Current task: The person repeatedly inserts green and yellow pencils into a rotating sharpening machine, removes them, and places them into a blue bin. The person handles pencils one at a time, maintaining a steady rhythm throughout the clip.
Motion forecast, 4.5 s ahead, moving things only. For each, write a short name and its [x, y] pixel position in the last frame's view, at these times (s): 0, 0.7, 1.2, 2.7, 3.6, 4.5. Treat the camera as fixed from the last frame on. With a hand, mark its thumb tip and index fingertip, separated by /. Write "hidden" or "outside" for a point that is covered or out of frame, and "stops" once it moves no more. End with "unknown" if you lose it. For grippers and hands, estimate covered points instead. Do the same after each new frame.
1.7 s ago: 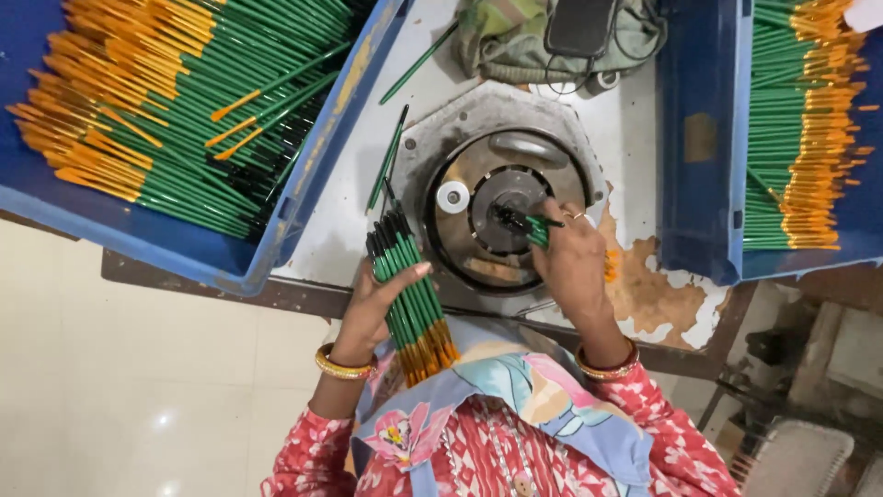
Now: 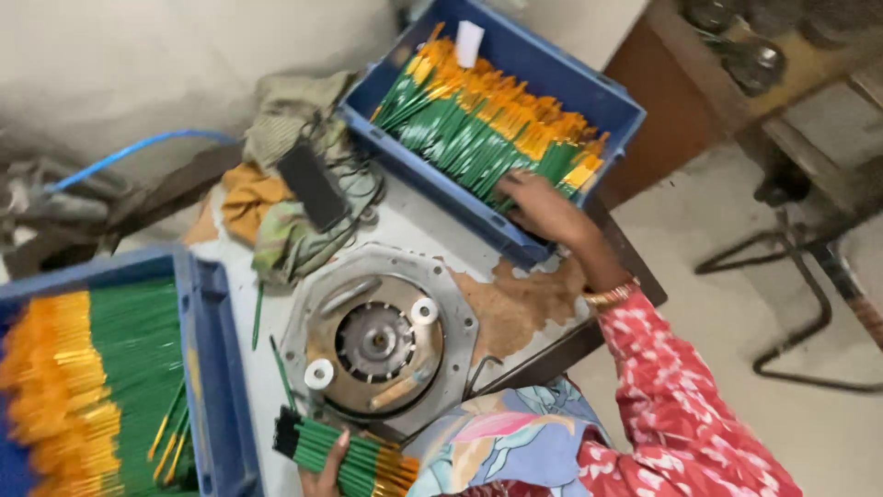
large bundle of green and yellow brushes: [345, 458] [361, 462] [363, 458] [364, 484] [385, 453] [364, 483]
small bunch of green and yellow brushes: hidden hidden hidden [404, 348] [420, 418] [415, 349]
left hand: [342, 459]/[342, 442] [356, 439]/[347, 432] [360, 433]/[352, 426] [351, 455]/[354, 452] [401, 458]/[374, 423] [358, 456]/[355, 451]
right hand: [509, 214]/[500, 191] [659, 370]/[660, 350] [721, 298]/[718, 280] [408, 354]/[404, 348] [422, 399]/[421, 386] [416, 354]/[408, 344]

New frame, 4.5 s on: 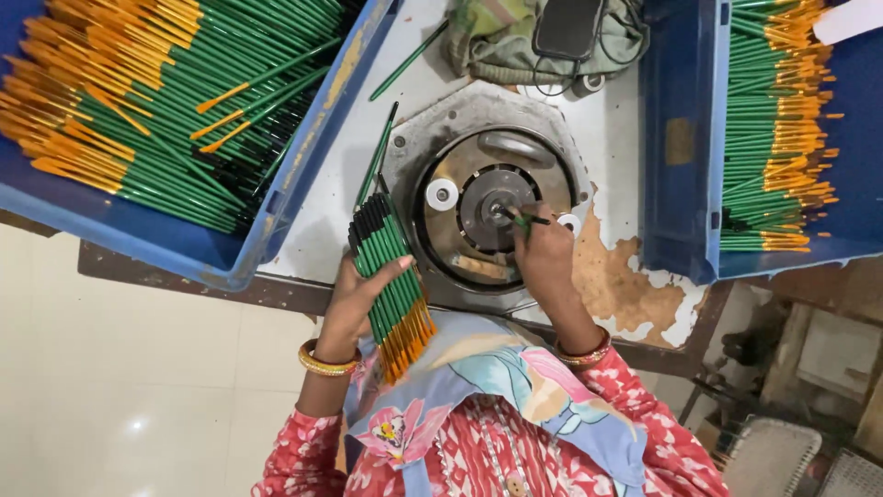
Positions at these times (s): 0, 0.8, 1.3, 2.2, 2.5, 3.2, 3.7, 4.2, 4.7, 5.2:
large bundle of green and yellow brushes: [390, 287] [382, 288] [392, 286] [391, 286] [387, 278] [424, 287] [408, 278] [399, 287] [419, 286] [402, 295]
small bunch of green and yellow brushes: [524, 221] [632, 237] [531, 224] [615, 242] [532, 224] [522, 273] [542, 211] [527, 217] [517, 275] [534, 226]
left hand: [405, 263]/[400, 254] [396, 257]/[396, 243] [405, 259]/[402, 248] [409, 252]/[404, 242] [404, 247]/[397, 238] [452, 290]/[440, 259] [423, 267]/[420, 241] [411, 268]/[404, 252] [443, 292]/[429, 258] [413, 275]/[409, 268]
right hand: [517, 225]/[524, 211] [606, 231]/[604, 226] [526, 230]/[529, 212] [585, 234]/[592, 224] [535, 234]/[533, 207] [510, 273]/[519, 254] [550, 228]/[558, 210] [525, 223]/[531, 204] [510, 275]/[516, 257] [532, 235]/[534, 205]

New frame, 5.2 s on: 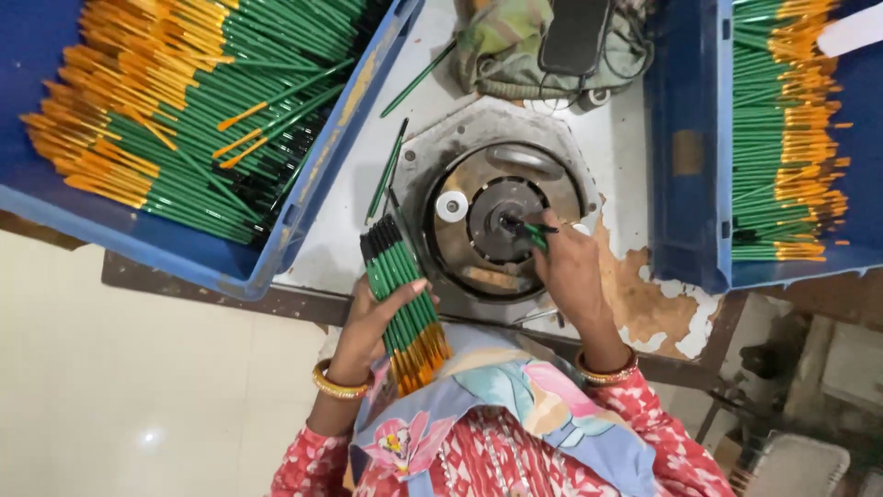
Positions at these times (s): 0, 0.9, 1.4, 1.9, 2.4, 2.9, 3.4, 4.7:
large bundle of green and yellow brushes: [404, 302] [442, 296] [400, 304] [406, 302] [389, 292] [403, 295] [410, 306] [399, 301]
small bunch of green and yellow brushes: [534, 235] [507, 292] [528, 230] [529, 220] [640, 243] [535, 233] [572, 263] [539, 230]
left hand: [415, 283]/[412, 276] [457, 314]/[448, 281] [416, 285]/[414, 275] [427, 296]/[425, 283] [415, 280]/[407, 254] [418, 277]/[410, 263] [436, 313]/[431, 292] [425, 302]/[420, 285]
right hand: [532, 243]/[534, 214] [512, 303]/[506, 274] [533, 243]/[536, 211] [531, 232]/[536, 215] [600, 239]/[610, 234] [536, 248]/[536, 220] [536, 252]/[545, 235] [528, 247]/[536, 223]

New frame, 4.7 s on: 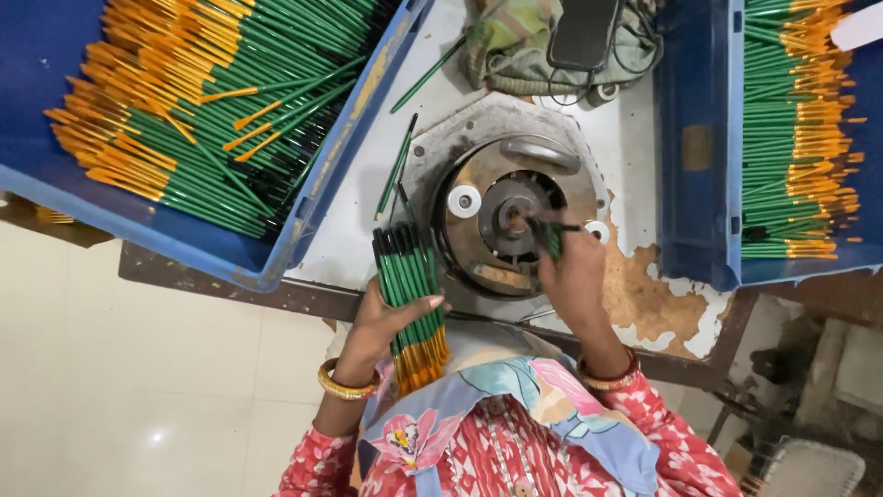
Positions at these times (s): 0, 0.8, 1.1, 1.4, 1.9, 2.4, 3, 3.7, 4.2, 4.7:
large bundle of green and yellow brushes: [411, 304] [415, 301] [407, 292] [417, 297] [403, 294] [405, 296] [434, 310] [410, 297] [417, 300] [411, 293]
small bunch of green and yellow brushes: [549, 236] [545, 243] [541, 237] [563, 230] [650, 259] [542, 240] [516, 301] [541, 243] [565, 237] [646, 261]
left hand: [436, 305]/[431, 288] [433, 284]/[424, 262] [424, 279]/[419, 261] [439, 299]/[436, 286] [434, 290]/[428, 277] [426, 285]/[421, 269] [461, 327]/[454, 303] [435, 290]/[424, 263] [444, 304]/[441, 289] [430, 287]/[427, 270]
right hand: [539, 253]/[546, 229] [546, 251]/[543, 221] [540, 245]/[547, 225] [546, 249]/[557, 226] [603, 254]/[617, 254] [541, 255]/[545, 222] [526, 298]/[529, 265] [541, 253]/[543, 226] [541, 250]/[558, 227] [595, 238]/[621, 236]

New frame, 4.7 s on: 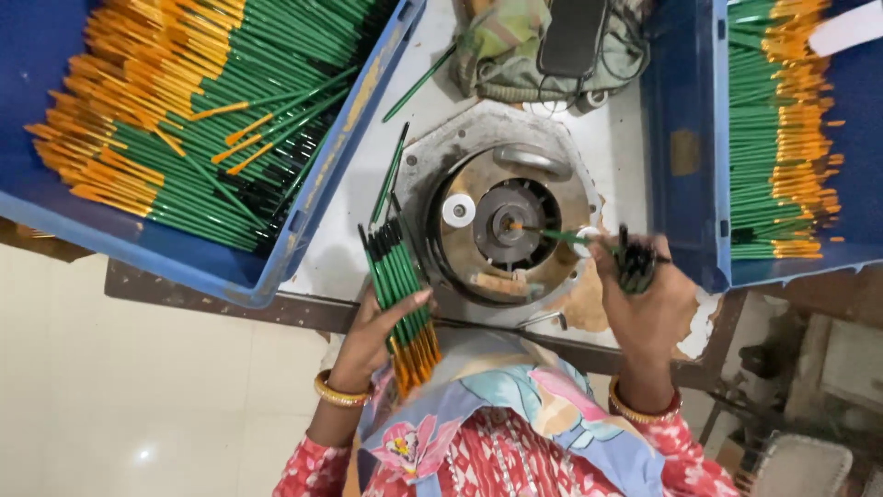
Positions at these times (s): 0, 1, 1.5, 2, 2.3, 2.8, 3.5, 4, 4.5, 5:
large bundle of green and yellow brushes: [403, 301] [415, 320] [412, 308] [401, 305] [416, 317] [408, 313] [405, 307] [408, 302] [408, 303] [416, 308]
small bunch of green and yellow brushes: [635, 265] [544, 301] [552, 251] [531, 250] [564, 273] [589, 269] [528, 238] [620, 260] [535, 248] [563, 249]
left hand: [421, 295]/[419, 278] [447, 326]/[442, 309] [432, 303]/[424, 275] [415, 288]/[408, 274] [442, 317]/[435, 298] [425, 300]/[418, 272] [424, 297]/[424, 282] [437, 301]/[433, 288] [422, 291]/[419, 275] [438, 309]/[437, 298]
right hand: [584, 243]/[609, 241] [511, 284]/[521, 264] [555, 261]/[570, 238] [527, 259]/[539, 234] [520, 271]/[534, 247] [562, 255]/[576, 242] [530, 249]/[538, 221] [553, 273]/[565, 258] [535, 260]/[539, 232] [537, 251]/[548, 230]

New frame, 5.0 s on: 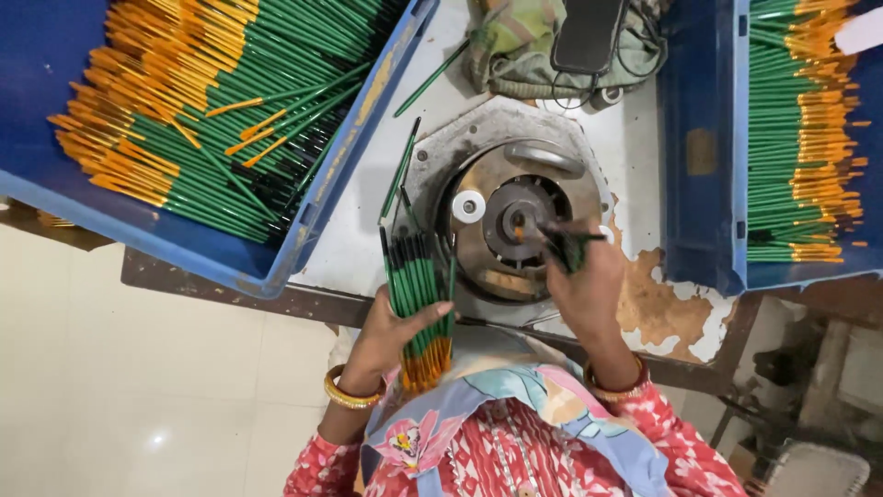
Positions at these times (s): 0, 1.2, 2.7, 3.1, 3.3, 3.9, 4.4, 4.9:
large bundle of green and yellow brushes: [419, 306] [379, 264] [417, 291] [114, 140] [224, 104] outside hidden hidden
small bunch of green and yellow brushes: [567, 248] [599, 273] [752, 243] hidden hidden hidden hidden hidden
left hand: [442, 307]/[441, 296] [408, 253]/[396, 250] [441, 273]/[433, 244] [192, 124]/[130, 78] [233, 115]/[209, 41] outside [286, 80]/[293, 62] [275, 87]/[286, 61]
right hand: [541, 250]/[553, 229] [571, 270]/[591, 248] [755, 228]/[759, 192] [756, 231]/[752, 228] [758, 223]/[761, 225] [778, 247]/[779, 248] stops

